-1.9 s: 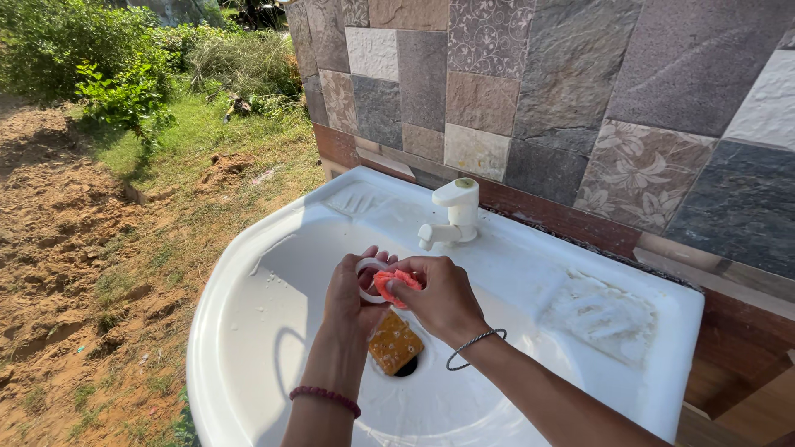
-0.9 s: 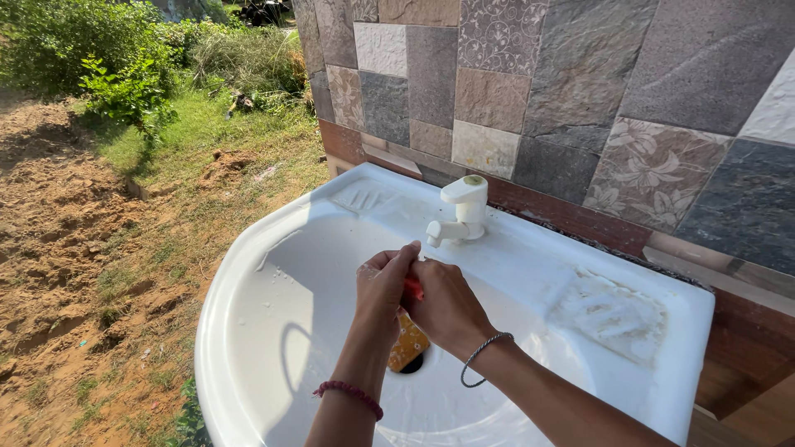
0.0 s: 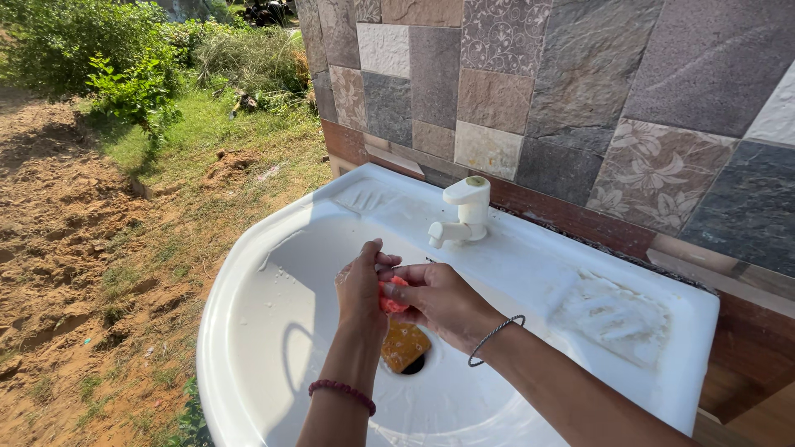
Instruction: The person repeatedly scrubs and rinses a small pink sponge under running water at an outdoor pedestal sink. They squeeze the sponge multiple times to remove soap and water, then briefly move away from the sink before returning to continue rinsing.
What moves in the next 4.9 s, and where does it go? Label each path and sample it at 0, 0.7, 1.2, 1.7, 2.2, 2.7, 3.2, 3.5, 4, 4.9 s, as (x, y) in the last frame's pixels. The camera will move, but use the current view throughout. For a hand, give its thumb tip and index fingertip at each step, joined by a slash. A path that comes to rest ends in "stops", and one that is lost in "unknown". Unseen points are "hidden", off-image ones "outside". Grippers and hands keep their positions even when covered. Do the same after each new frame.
small pink sponge: (394, 296) (393, 309) (393, 296) (395, 298) (391, 293) (393, 292) (420, 264) (403, 255) (400, 270) (392, 289)
white plastic ring: hidden (373, 293) hidden hidden hidden hidden (392, 274) (386, 268) (387, 269) (379, 272)
left hand: (376, 243)/(383, 261) (372, 254)/(373, 268) (383, 246)/(394, 262) (395, 256)/(408, 266) (392, 253)/(400, 269) (394, 258)/(403, 264) (383, 239)/(392, 262) (362, 235)/(371, 258) (366, 232)/(390, 259) (365, 241)/(377, 261)
right hand: (384, 284)/(373, 283) (390, 326)/(387, 313) (396, 305)/(390, 299) (396, 308)/(395, 295) (389, 304)/(388, 296) (385, 297)/(386, 294) (402, 262)/(406, 262) (405, 257)/(400, 261) (399, 261)/(405, 278) (392, 264)/(381, 291)

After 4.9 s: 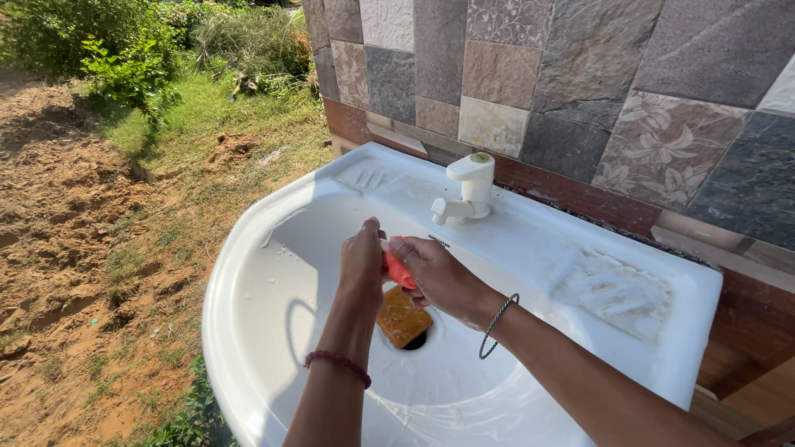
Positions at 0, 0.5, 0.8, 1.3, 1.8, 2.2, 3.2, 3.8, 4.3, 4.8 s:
small pink sponge: (397, 267) (393, 267) (405, 264) (399, 274) (406, 276) (412, 264) (370, 273) (376, 267) (421, 245) (436, 295)
white plastic ring: (384, 252) (373, 254) (384, 251) (380, 257) (391, 254) (399, 252) (365, 260) (362, 259) (393, 224) hidden
left hand: (370, 221)/(382, 241) (362, 231)/(372, 237) (373, 228)/(387, 237) (366, 235)/(380, 243) (380, 233)/(388, 264) (389, 228)/(396, 248) (349, 252)/(363, 242) (340, 261)/(358, 245) (391, 223)/(389, 232) (422, 309)/(421, 282)
right hand: (397, 242)/(386, 269) (395, 246)/(389, 273) (401, 237)/(394, 263) (400, 244)/(400, 275) (404, 244)/(404, 274) (407, 235)/(405, 264) (376, 275)/(367, 263) (383, 283)/(368, 254) (412, 249)/(415, 242) (435, 298)/(444, 297)

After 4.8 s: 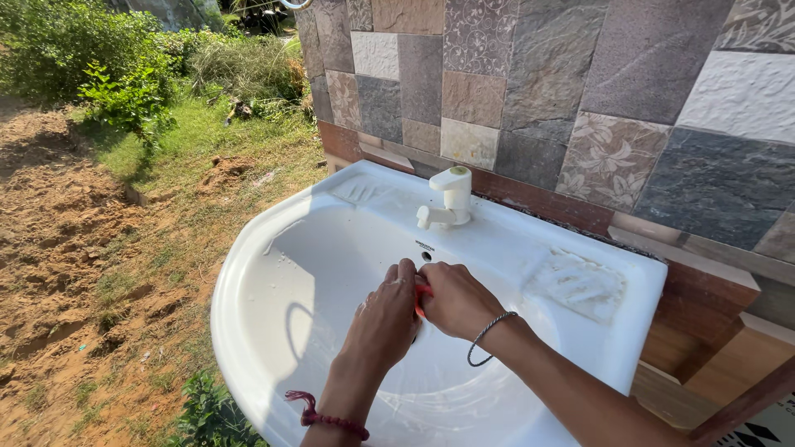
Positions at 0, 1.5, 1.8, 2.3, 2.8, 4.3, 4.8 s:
small pink sponge: (421, 294) (457, 308) (460, 314) (453, 310) (444, 321) (444, 304) (436, 316)
left hand: (409, 307)/(407, 283) (441, 332)/(424, 305) (440, 325)/(430, 321) (435, 332)/(426, 303) (448, 331)/(423, 318) (434, 312)/(433, 306) (442, 318)/(440, 331)
right hand: (421, 296)/(429, 296) (463, 313)/(459, 314) (470, 331)/(470, 319) (465, 287)/(459, 326) (457, 296)/(460, 334) (453, 284)/(451, 302) (448, 301)/(452, 325)

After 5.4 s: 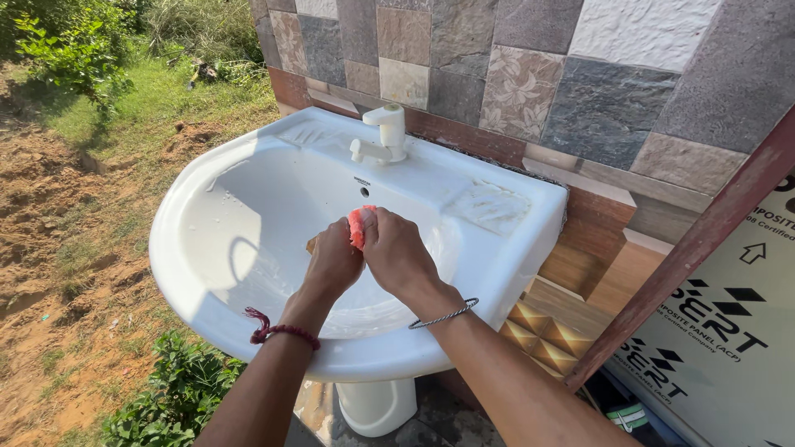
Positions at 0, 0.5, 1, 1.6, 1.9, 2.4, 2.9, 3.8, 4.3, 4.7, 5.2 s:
small pink sponge: (356, 228) (363, 226) (366, 233) (368, 220) (363, 217) (370, 198) (367, 206) (307, 231) (349, 203) (328, 213) (335, 208)
white plastic ring: hidden hidden hidden hidden (336, 200) (341, 208) (346, 217) (345, 222) (344, 224) (340, 237) (335, 231)
left hand: (364, 232)/(359, 233) (369, 243)/(365, 246) (368, 237)/(357, 233) (357, 209)/(366, 217) (343, 191)/(337, 211) (340, 179)/(355, 208) (316, 200)/(346, 223) (292, 226)/(318, 212) (305, 193)/(349, 216) (322, 220)/(342, 207) (311, 225)/(328, 208)
right hand: (365, 213)/(370, 234) (374, 215)/(378, 234) (374, 224)/(376, 231) (365, 213)/(373, 210) (352, 188)/(345, 193) (355, 199)/(358, 196) (347, 205)/(353, 212) (309, 234)/(294, 220) (341, 200)/(333, 198) (330, 218)/(320, 211) (334, 212)/(321, 199)

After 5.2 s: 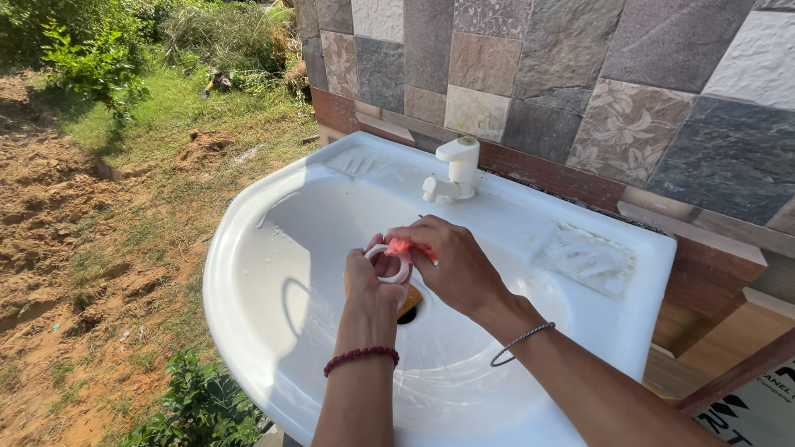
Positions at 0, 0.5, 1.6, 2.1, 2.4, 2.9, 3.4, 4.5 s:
small pink sponge: (405, 247) (403, 242) (405, 252) (412, 242) (379, 273) (376, 272) (372, 274) (390, 259)
white plastic ring: (388, 263) (380, 261) (384, 266) (395, 269) (350, 266) hidden hidden (371, 250)
left hand: (361, 256)/(380, 239) (355, 255)/(370, 238) (361, 252)/(374, 239) (369, 249)/(392, 243) (336, 264)/(350, 243) (358, 267)/(378, 244) (353, 253)/(384, 235) (347, 240)/(378, 231)
right hand: (405, 252)/(389, 237) (399, 245)/(391, 239) (399, 255)/(392, 251) (405, 244)/(398, 240) (380, 283)/(362, 270) (389, 279)/(372, 266) (375, 282)/(360, 267) (395, 263)/(378, 254)

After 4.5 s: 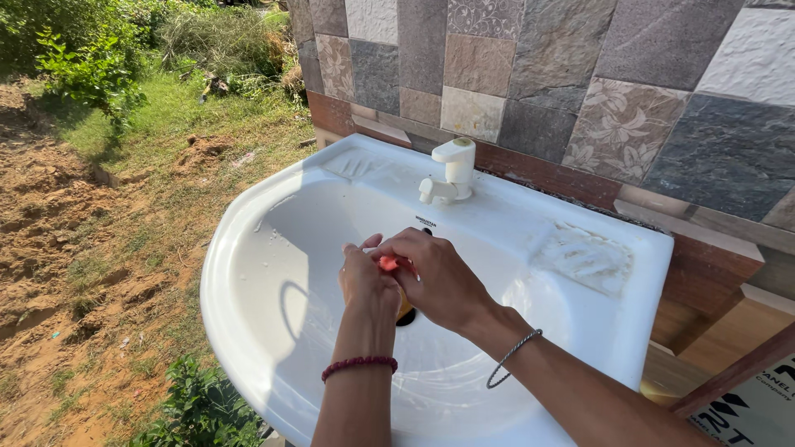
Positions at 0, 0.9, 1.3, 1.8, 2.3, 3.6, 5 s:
small pink sponge: (389, 263) (403, 230) (396, 262) (406, 257) (410, 254) (411, 293) (432, 279)
white plastic ring: (370, 255) (374, 266) (387, 275) (391, 270) hidden hidden hidden
left hand: (346, 244)/(377, 235) (350, 231)/(365, 243) (363, 235)/(382, 239) (387, 233)/(403, 242) (384, 237)/(398, 242) (394, 266)/(405, 257) (406, 265)/(421, 281)
right hand: (393, 267)/(377, 259) (402, 238)/(398, 224) (394, 263)/(385, 252) (407, 259)/(405, 255) (407, 253)/(406, 250) (412, 293)/(407, 281) (436, 287)/(440, 270)

